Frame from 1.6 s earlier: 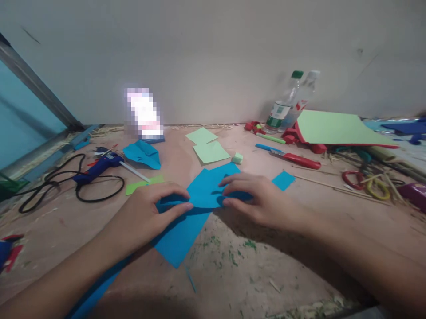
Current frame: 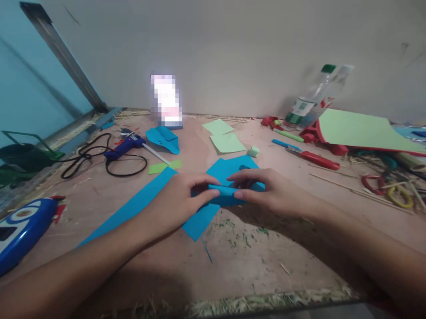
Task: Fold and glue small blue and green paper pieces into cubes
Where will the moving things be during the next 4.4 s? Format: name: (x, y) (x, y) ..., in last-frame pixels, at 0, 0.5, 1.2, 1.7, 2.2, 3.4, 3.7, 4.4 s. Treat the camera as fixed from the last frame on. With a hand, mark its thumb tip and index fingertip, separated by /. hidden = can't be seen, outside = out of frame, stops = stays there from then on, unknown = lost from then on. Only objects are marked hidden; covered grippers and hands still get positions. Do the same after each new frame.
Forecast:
blue paper strip: (225, 191) (227, 191) (235, 206) (246, 217) (241, 218) (239, 208) (244, 215) (233, 236)
left hand: (222, 189)/(224, 188) (223, 186)/(218, 184) (220, 185)/(224, 183) (235, 197)/(226, 195) (230, 198)/(226, 203) (233, 253)/(250, 257) (248, 254)/(240, 262) (230, 191)/(227, 206)
right hand: (232, 193)/(226, 184) (231, 197)/(235, 200) (229, 218)/(236, 221) (230, 202)/(229, 210) (226, 202)/(226, 209) (242, 172)/(243, 201) (235, 189)/(247, 207) (224, 215)/(233, 224)

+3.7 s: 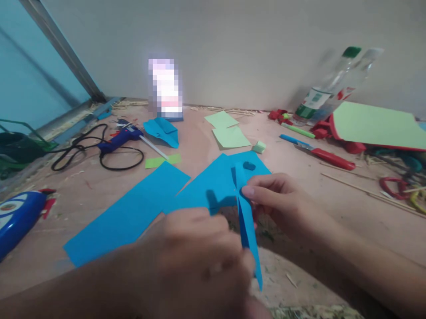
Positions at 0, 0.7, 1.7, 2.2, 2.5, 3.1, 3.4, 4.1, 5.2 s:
blue paper strip: (248, 222) (235, 245) (214, 204) (196, 185) (224, 241) (234, 241) (226, 221) (219, 186) (232, 189)
left hand: (251, 269)/(242, 278) (233, 192)/(228, 209) (204, 160)/(200, 176) (172, 143)/(169, 159) (222, 181)/(213, 199) (238, 204)/(227, 218) (216, 180)/(211, 200) (205, 161)/(201, 179) (215, 167)/(211, 188)
right hand: (238, 190)/(251, 211) (224, 220)/(235, 229) (219, 217)/(225, 229) (224, 218)/(236, 229) (225, 209)/(227, 217) (222, 222)/(227, 235) (221, 221)/(227, 242) (233, 194)/(240, 207) (244, 190)/(251, 206)

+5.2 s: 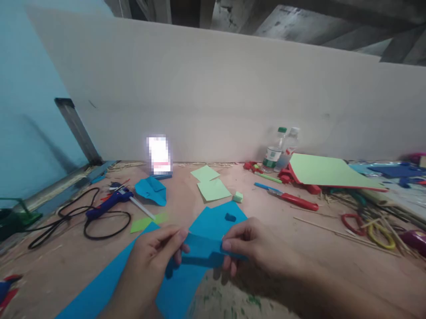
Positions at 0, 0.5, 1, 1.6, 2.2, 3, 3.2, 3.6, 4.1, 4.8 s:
blue paper strip: (208, 247) (207, 234) (205, 250) (207, 240) (208, 226) (212, 227) (213, 228) (210, 231) (207, 235) (205, 236)
left hand: (192, 228)/(191, 249) (194, 230)/(193, 248) (200, 255)/(200, 246) (196, 239)/(198, 239) (196, 242)/(192, 233) (190, 232)/(189, 230) (190, 233)/(190, 232) (192, 235)/(183, 225) (200, 242)/(195, 231) (197, 237)/(193, 232)
right hand: (215, 248)/(227, 264) (217, 232)/(223, 237) (211, 246)/(218, 251) (214, 243)/(212, 239) (222, 226)/(226, 238) (216, 246)/(217, 239) (216, 239)/(219, 240) (217, 235)/(215, 233) (215, 243)/(210, 229) (217, 237)/(212, 227)

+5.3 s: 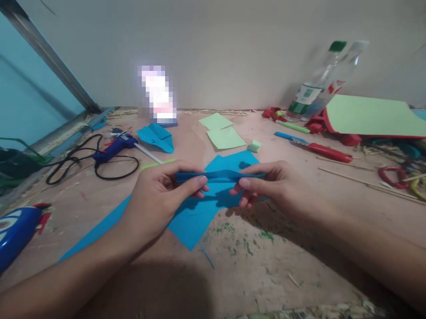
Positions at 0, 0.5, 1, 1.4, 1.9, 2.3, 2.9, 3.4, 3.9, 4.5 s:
blue paper strip: (222, 180) (224, 182) (225, 178) (237, 181) (240, 179) (238, 179) (243, 180) (248, 180) (247, 179) (242, 176)
left hand: (211, 178)/(206, 175) (213, 180)/(209, 176) (211, 181)/(211, 183) (224, 187)/(221, 176) (223, 188)/(220, 201) (221, 191)/(218, 203) (224, 194)/(224, 199) (222, 189)/(228, 204) (227, 202)/(226, 210) (220, 195)/(214, 214)
right hand: (236, 182)/(233, 186) (233, 190)/(232, 192) (234, 185)/(236, 188) (230, 190)/(225, 197) (232, 181)/(231, 197) (232, 179)/(232, 196) (229, 185)/(230, 199) (225, 192)/(224, 203) (228, 189)/(227, 203) (235, 176)/(235, 197)

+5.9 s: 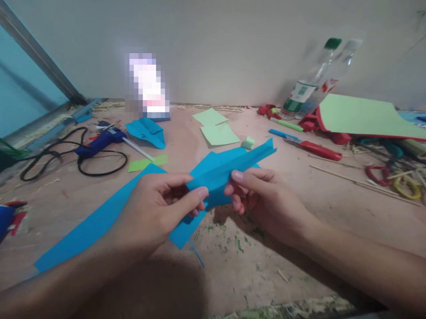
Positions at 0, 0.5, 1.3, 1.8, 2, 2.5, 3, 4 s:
blue paper strip: (232, 167) (224, 166) (223, 166) (228, 165) (227, 169) (223, 178) (218, 169) (215, 179)
left hand: (211, 189)/(205, 208) (206, 186)/(198, 205) (204, 184)/(197, 202) (210, 186)/(201, 207) (213, 197)/(202, 214) (223, 210)/(207, 227) (210, 178)/(203, 205) (201, 167)/(202, 175)
right hand: (230, 168)/(234, 191) (251, 145)/(255, 161) (251, 147)/(255, 162) (244, 152)/(246, 176) (239, 159)/(241, 180) (248, 149)/(246, 178) (245, 154)/(244, 160) (235, 176)/(234, 171)

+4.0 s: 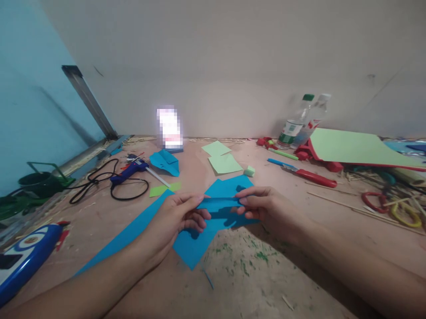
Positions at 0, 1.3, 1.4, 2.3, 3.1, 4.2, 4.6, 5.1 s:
blue paper strip: (220, 204) (220, 212) (219, 217) (221, 220) (219, 209) (221, 227) (221, 219) (221, 214)
left hand: (209, 194)/(210, 201) (216, 212)/(215, 218) (216, 212)/(214, 223) (221, 213)/(209, 230) (209, 201)/(203, 213) (220, 222)/(212, 243) (216, 214)/(202, 237) (211, 207)/(197, 229)
right hand: (237, 202)/(236, 198) (227, 210)/(225, 213) (224, 215)/(225, 223) (223, 219)/(241, 235) (230, 205)/(238, 218) (217, 227)/(228, 240) (226, 217)/(238, 234) (227, 215)/(235, 226)

